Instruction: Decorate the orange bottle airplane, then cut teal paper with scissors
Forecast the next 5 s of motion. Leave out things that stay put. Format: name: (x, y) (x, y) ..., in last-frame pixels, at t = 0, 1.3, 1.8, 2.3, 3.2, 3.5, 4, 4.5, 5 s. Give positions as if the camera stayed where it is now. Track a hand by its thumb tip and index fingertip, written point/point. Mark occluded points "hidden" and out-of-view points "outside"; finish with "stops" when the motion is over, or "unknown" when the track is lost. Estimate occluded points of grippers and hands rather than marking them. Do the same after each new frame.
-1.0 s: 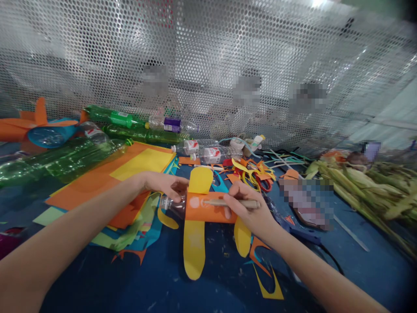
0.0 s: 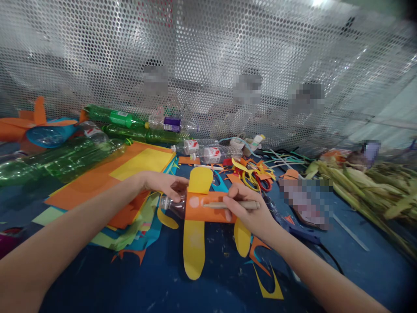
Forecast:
left hand: (179, 204)/(203, 188) (179, 204)/(203, 189) (179, 204)/(203, 187) (179, 205)/(201, 189) (179, 204)/(202, 189) (179, 204)/(202, 189) (179, 204)/(198, 193) stops

